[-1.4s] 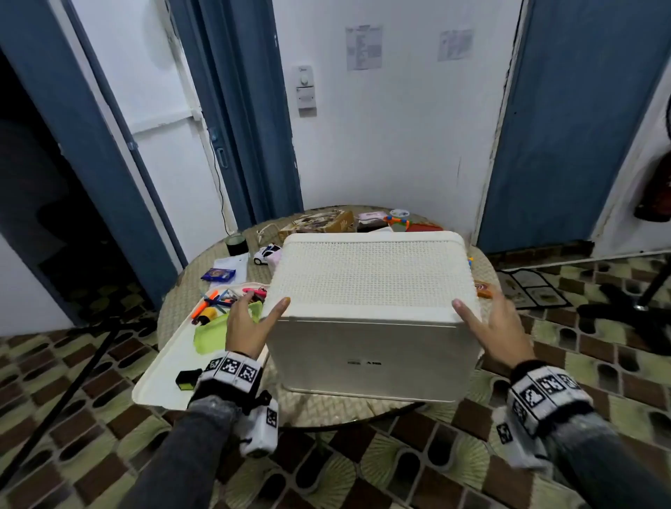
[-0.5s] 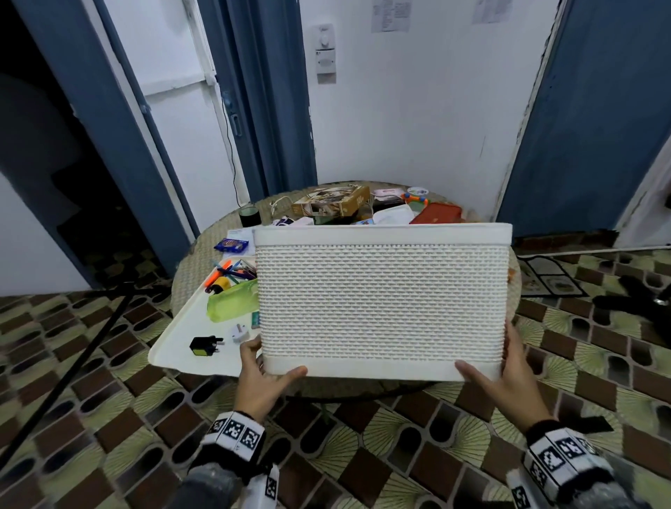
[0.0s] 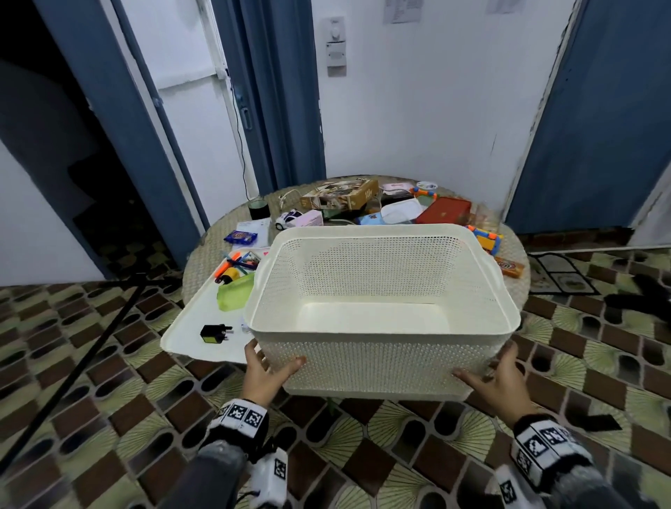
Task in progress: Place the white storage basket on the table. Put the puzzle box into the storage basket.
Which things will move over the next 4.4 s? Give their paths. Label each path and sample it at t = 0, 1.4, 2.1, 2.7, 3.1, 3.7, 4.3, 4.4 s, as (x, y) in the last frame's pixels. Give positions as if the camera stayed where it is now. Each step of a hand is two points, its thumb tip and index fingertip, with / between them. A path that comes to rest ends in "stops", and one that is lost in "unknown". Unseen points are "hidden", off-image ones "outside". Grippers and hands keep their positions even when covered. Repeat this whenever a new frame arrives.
white storage basket: (382, 311) (377, 278) (360, 309) stops
left hand: (307, 360)/(267, 336) (309, 306)/(277, 287) (469, 380)/(470, 364) (602, 338)/(598, 327) (606, 300)/(602, 292) (566, 241)/(562, 236) (525, 195)/(517, 190) (518, 185)/(508, 182)
right hand: (454, 372)/(492, 337) (450, 307)/(484, 283) (548, 398)/(567, 380) (666, 369)/outside (641, 317)/(645, 312) (597, 246)/(596, 243) (542, 202)/(535, 198) (525, 195)/(518, 192)

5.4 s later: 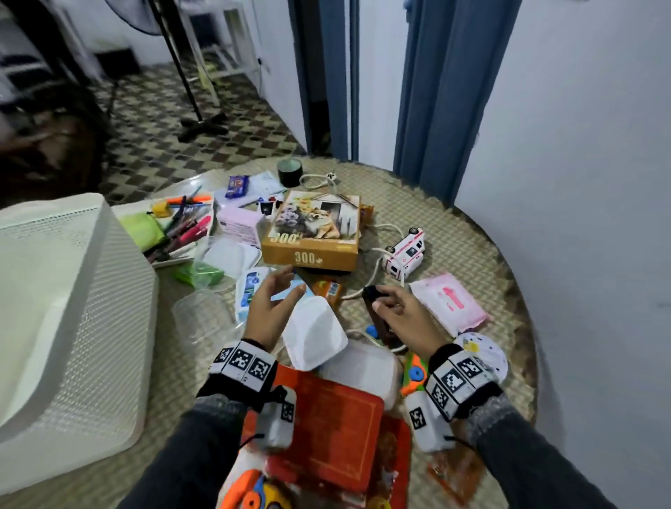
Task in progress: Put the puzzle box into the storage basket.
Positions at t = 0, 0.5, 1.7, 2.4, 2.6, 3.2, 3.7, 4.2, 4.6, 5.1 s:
puzzle box with dog picture: (313, 230) (314, 229) (308, 253) (249, 347) (221, 410) outside outside outside outside outside
left hand: (300, 285)/(293, 268) (278, 247)/(260, 238) (269, 300)/(247, 279) (151, 472)/(123, 428) outside unknown
right hand: (374, 303)/(375, 289) (362, 242)/(369, 234) (346, 265)/(354, 242) (296, 444)/(315, 361) outside/(285, 440) outside outside outside outside outside

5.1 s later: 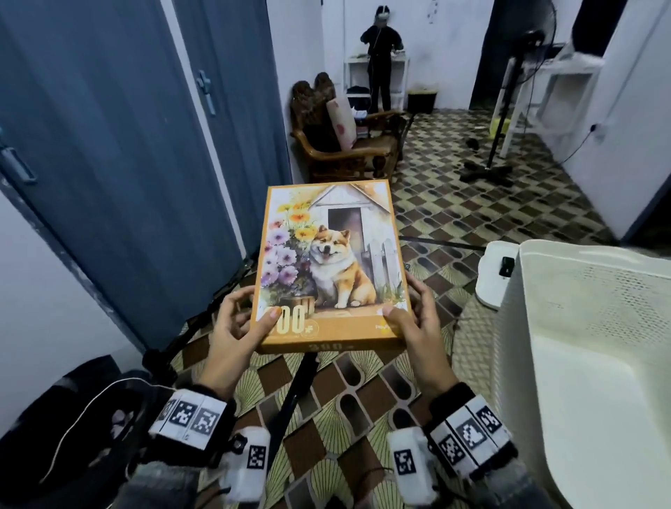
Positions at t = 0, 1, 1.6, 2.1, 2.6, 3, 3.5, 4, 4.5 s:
puzzle box with dog picture: (330, 262) (547, 125) outside outside outside outside outside outside (622, 422)
left hand: (276, 315)/(257, 293) (488, 165)/(490, 149) (649, 180)/outside outside outside outside outside (663, 340)/outside (606, 388)/(620, 378)
right hand: (384, 311)/(402, 275) (587, 186)/(626, 170) outside outside outside outside outside outside (663, 507)/outside

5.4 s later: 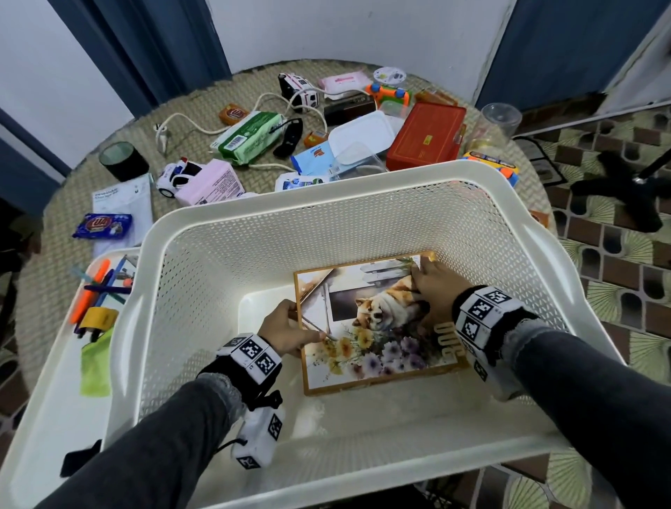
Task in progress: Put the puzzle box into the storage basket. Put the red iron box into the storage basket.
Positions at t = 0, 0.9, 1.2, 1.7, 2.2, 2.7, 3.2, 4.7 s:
left hand: (324, 337)/(302, 314) (313, 339)/(294, 319) (313, 335)/(298, 315) (314, 320)/(293, 291) (323, 242)/(317, 208) (464, 252)/(490, 194) outside outside
right hand: (414, 326)/(417, 265) (417, 322)/(409, 260) (418, 320)/(411, 257) (409, 301)/(406, 266) (386, 240)/(380, 203) (554, 237)/(557, 169) outside outside

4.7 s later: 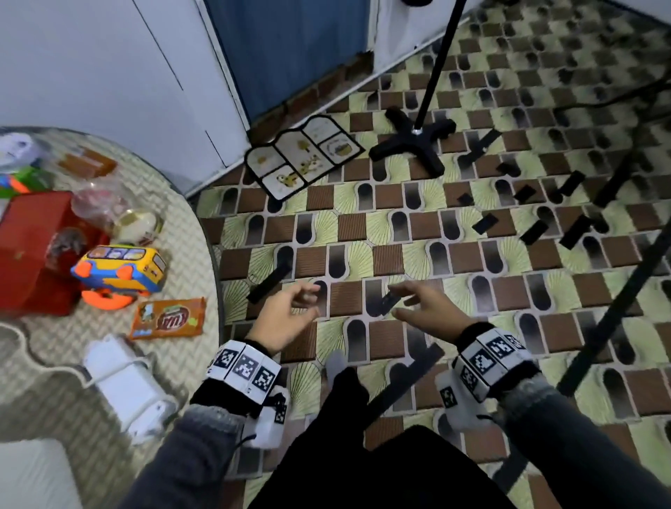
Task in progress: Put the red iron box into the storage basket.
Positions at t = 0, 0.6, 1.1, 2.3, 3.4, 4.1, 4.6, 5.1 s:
red iron box: (40, 252) (40, 252) (40, 252) (30, 243) outside (55, 290) (204, 269) (215, 257)
left hand: (315, 308)/(321, 290) (242, 206)/(239, 188) (169, 173)/(156, 161) (12, 276)/outside outside (62, 318)/outside (229, 274)/(175, 354) (245, 266)/(200, 330)
right hand: (394, 310)/(390, 286) (299, 204)/(291, 196) (222, 156)/(208, 156) (39, 206)/(10, 202) outside (68, 249)/(6, 257) (227, 239)/(170, 235) (242, 234)/(187, 232)

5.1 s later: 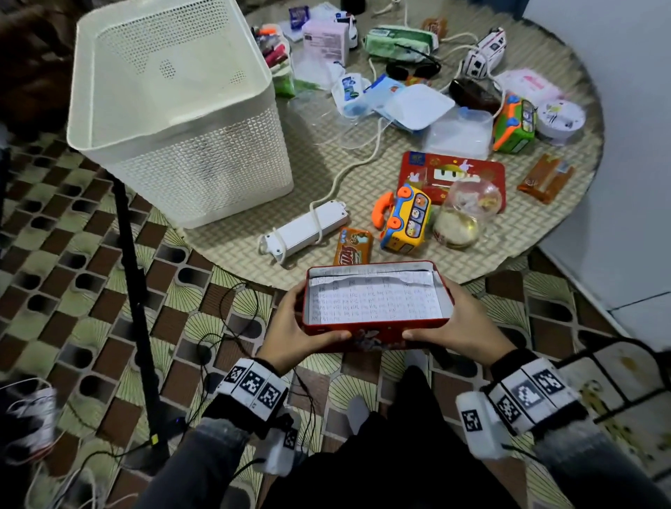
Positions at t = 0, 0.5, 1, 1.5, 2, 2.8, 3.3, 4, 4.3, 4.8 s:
red iron box: (377, 304) (392, 308) (386, 294) (381, 256) (385, 266) (378, 239) (379, 225) stops
yellow toy bus with orange handset: (404, 218) (404, 218) (404, 218) (396, 194) (393, 193) (388, 178) (383, 167) (383, 159) stops
orange snack packet: (354, 249) (354, 249) (354, 249) (352, 206) (352, 204) (349, 191) (347, 181) stops
white power strip with cord: (304, 231) (304, 231) (304, 231) (302, 224) (302, 222) stops
left hand: (352, 335)/(314, 284) (355, 337)/(322, 292) (357, 326)/(319, 276) (352, 292)/(320, 241) (358, 304)/(323, 253) (352, 277)/(316, 228) (359, 255)/(320, 203) (419, 176)/(411, 156) (445, 138)/(436, 120) (436, 167)/(415, 144)
right hand: (403, 335)/(418, 277) (417, 338)/(428, 282) (409, 325)/(430, 265) (404, 291)/(428, 229) (410, 303)/(439, 235) (404, 274)/(430, 211) (402, 247)/(428, 202) (451, 202)/(450, 184) (493, 111)/(486, 92) (509, 159)/(505, 143)

